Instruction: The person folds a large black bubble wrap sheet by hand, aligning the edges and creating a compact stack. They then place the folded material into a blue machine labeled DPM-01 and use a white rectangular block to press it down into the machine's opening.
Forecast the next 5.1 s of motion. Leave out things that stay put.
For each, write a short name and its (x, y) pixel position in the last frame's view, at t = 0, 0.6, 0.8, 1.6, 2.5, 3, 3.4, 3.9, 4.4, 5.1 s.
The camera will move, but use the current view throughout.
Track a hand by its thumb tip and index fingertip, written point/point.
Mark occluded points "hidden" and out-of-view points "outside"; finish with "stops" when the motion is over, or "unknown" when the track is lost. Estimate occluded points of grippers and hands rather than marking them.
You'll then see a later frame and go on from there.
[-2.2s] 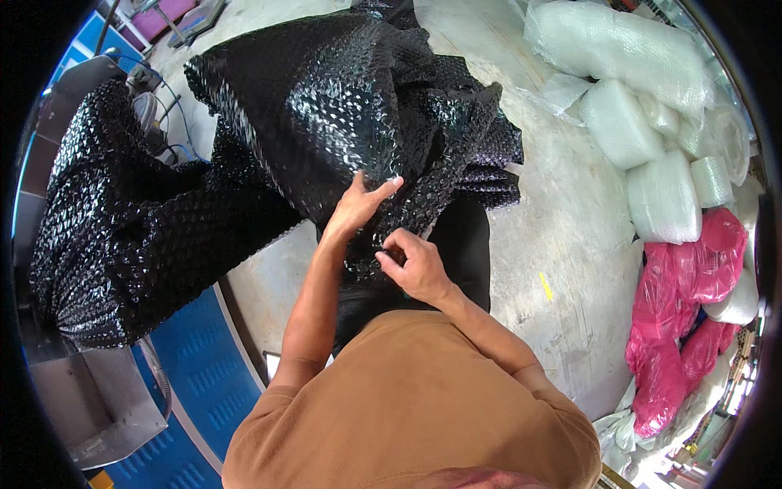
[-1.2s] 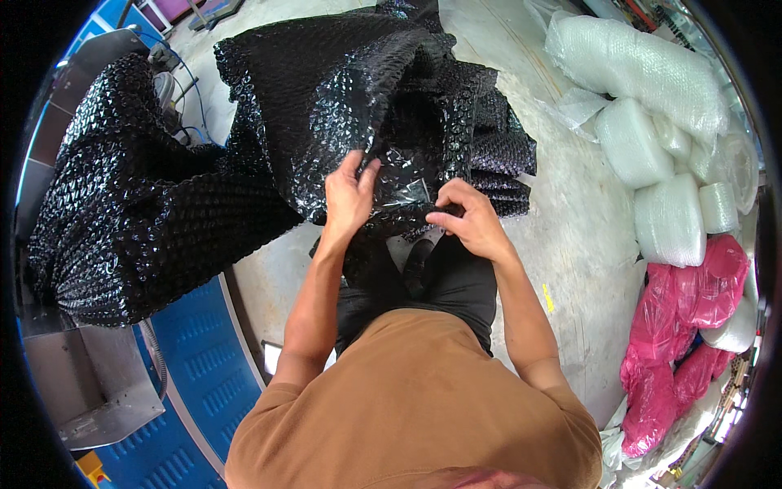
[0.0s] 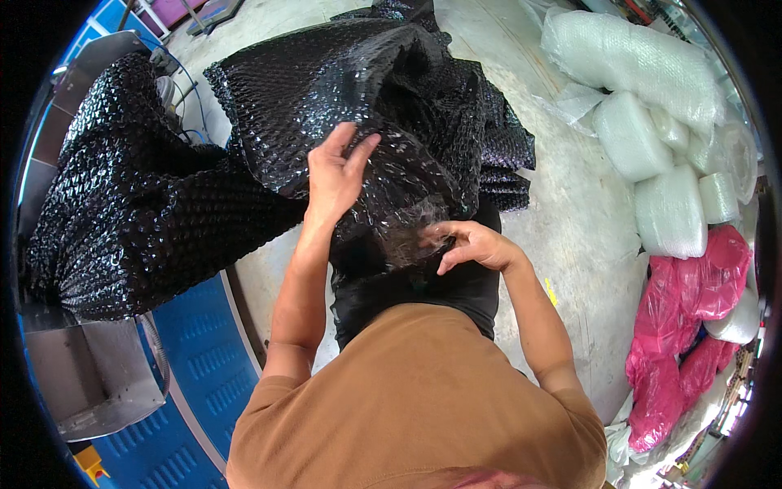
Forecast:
large black bubble wrap sheet: (318, 128) (307, 128) (326, 124) (313, 137) (333, 135) (337, 129) (334, 143) (340, 147) (334, 141) (385, 126)
clear plastic scrap: (413, 235) (395, 234) (391, 238) (413, 234) (386, 243) (395, 239) (518, 217) (516, 236) (479, 234) (410, 280)
left hand: (373, 137)/(356, 146) (352, 133)/(336, 139) (324, 118)/(314, 123) (374, 187)/(353, 178) (319, 137)/(315, 128) (330, 132)/(323, 124) (279, 148)/(279, 139) (273, 169)/(275, 157) (274, 174)/(274, 160) (340, 183)/(330, 141)
right hand: (443, 254)/(425, 237) (413, 248)/(402, 250) (424, 276)/(406, 262) (423, 223)/(414, 217) (415, 248)/(404, 248) (420, 263)/(411, 260) (534, 230)/(543, 214) (532, 213)/(531, 220) (492, 224)/(493, 205) (398, 229)/(382, 246)

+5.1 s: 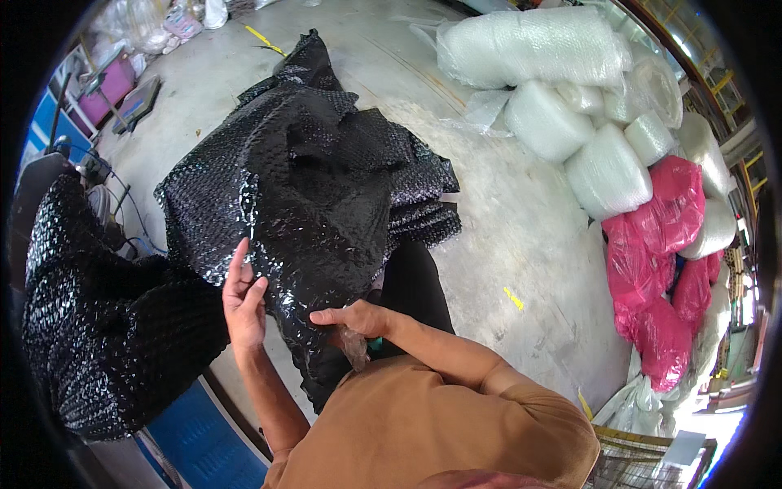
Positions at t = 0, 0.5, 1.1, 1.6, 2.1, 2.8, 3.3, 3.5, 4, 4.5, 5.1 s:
large black bubble wrap sheet: (287, 214) (256, 198) (227, 233) (224, 241) (205, 248) (256, 219) (216, 239) (205, 241) (193, 265) (182, 255) (254, 237)
clear plastic scrap: (353, 347) (643, 175) (513, 200) (522, 208) (529, 188) (434, 260) (384, 313) (371, 324) (361, 286) (312, 266) (282, 137)
left hand: (262, 280)/(244, 242) (236, 298)/(228, 268) (288, 299)/(285, 274) (281, 284)/(292, 271) (278, 289)/(292, 274) (299, 302)/(306, 286) (345, 291)/(369, 273) (325, 253)/(337, 225) (288, 239)/(251, 217) (302, 260)/(282, 248) (220, 233)/(222, 223)
right hand: (326, 306)/(320, 323) (663, 209)/(648, 166) (525, 194)/(517, 178) (544, 183)/(518, 176) (562, 189)/(534, 174) (436, 235)/(431, 253) (366, 280)/(369, 310) (350, 306)/(356, 320) (370, 301)/(352, 267) (309, 272)/(300, 258) (294, 142)/(275, 119)

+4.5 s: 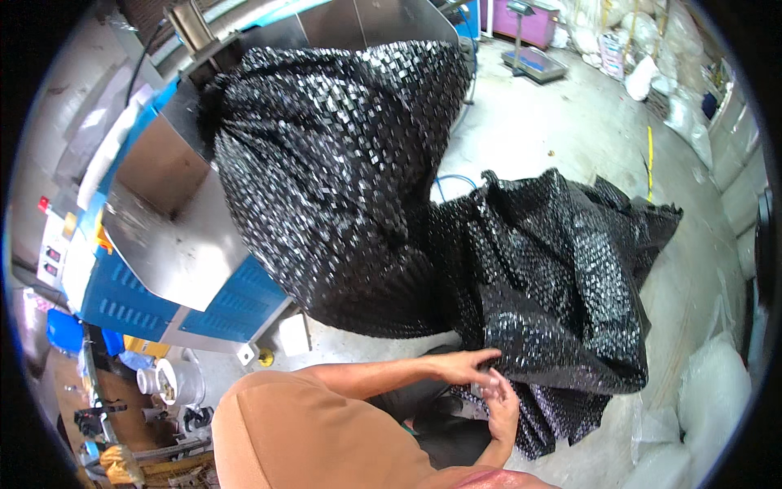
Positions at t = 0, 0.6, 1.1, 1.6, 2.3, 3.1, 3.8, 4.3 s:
large black bubble wrap sheet: (464, 251) (486, 255) stops
clear plastic scrap: (489, 388) (594, 395) (612, 460) hidden hidden hidden hidden hidden
left hand: (493, 382)/(498, 350) (519, 424)/(521, 369) outside/(615, 430) unknown
right hand: (484, 389)/(493, 371) (589, 412)/(608, 378) outside/(654, 429) unknown

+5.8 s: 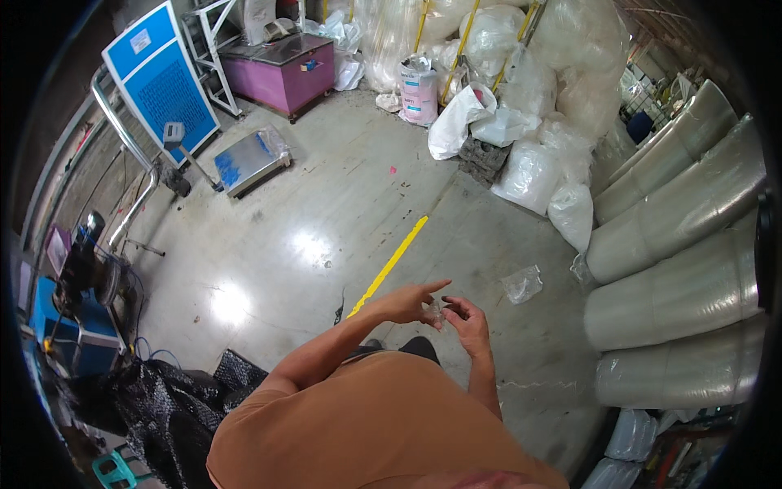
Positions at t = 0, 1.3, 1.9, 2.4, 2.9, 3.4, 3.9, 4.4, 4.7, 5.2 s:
clear plastic scrap: (434, 313) (455, 95) hidden hidden hidden hidden hidden hidden hidden hidden
left hand: (438, 322)/(446, 280) (439, 77)/(436, 83) (375, 115)/(364, 122) (379, 117)/(376, 129) (387, 125)/(383, 137) (418, 182)/(423, 198) (396, 212)/(404, 230) (416, 234)/(430, 245) (419, 227)/(431, 234) (415, 360)/(425, 361)
right hand: (446, 310)/(445, 301) (463, 97)/(462, 96) (487, 101)/(489, 104) (488, 111)/(488, 113) (458, 96)/(462, 99) (412, 102)/(415, 103) (354, 131)/(353, 132) (310, 191)/(309, 190) (299, 243)/(300, 240) (287, 310)/(289, 312)

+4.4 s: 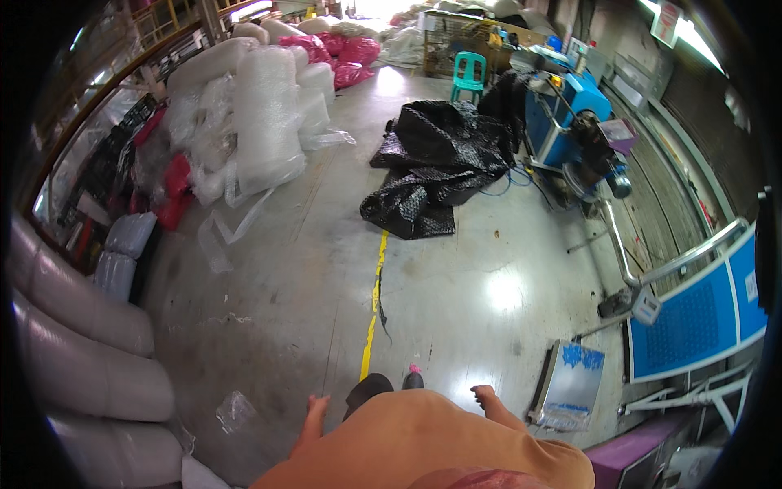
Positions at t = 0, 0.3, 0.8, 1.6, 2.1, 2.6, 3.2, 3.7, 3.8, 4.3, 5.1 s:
left hand: (335, 394)/(321, 393) (337, 403)/(325, 404) (294, 284)/(288, 289) (301, 214)/(299, 221) (294, 161)/(293, 166) (320, 110)/(317, 114) (335, 99)/(333, 102) (373, 70)/(373, 73) (385, 66)/(385, 69) (426, 63)/(426, 66) (471, 66)/(470, 67)
right hand: (474, 388)/(477, 391) (444, 333)/(447, 337) (416, 275)/(416, 277) (389, 178)/(392, 180) (369, 144)/(372, 148) (374, 132)/(372, 134) (395, 97)/(395, 98) (394, 91)/(393, 93) (396, 92)/(396, 94) (438, 77)/(437, 80) (453, 76)/(450, 78)

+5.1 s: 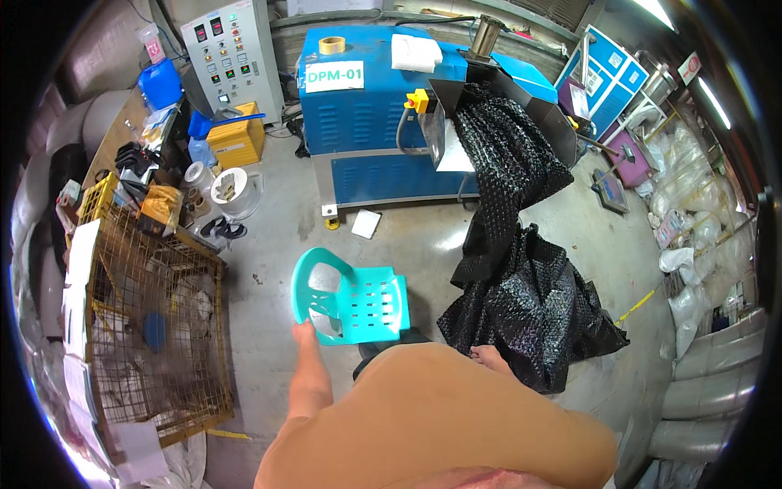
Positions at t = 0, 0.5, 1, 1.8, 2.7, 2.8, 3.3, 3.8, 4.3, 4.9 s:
large black bubble wrap sheet: (519, 269) (519, 269) (519, 269) (519, 269) (499, 139) (504, 136) (501, 142) (499, 139) stops
teal plastic chair: (352, 302) (273, 316) (257, 321) stops
white rectangular block: (415, 53) (415, 53) (408, 52) (499, 69) (483, 95) (484, 93) (484, 85) (498, 77) (485, 84) (491, 80)
left hand: (307, 319)/(302, 322) (239, 358)/(244, 372) (330, 348)/(332, 375) (324, 158)/(306, 165) (484, 136)/(454, 126) (494, 135)/(461, 119) (480, 142)/(470, 122) stops
right hand: (470, 348)/(469, 353) (491, 246)/(494, 251) (421, 84)/(429, 64) (525, 80)/(518, 63) (493, 106)/(486, 92) (493, 102)/(487, 89) (497, 91)/(494, 80) (516, 85)/(516, 74) (498, 93)/(495, 80) (504, 87)/(502, 76)

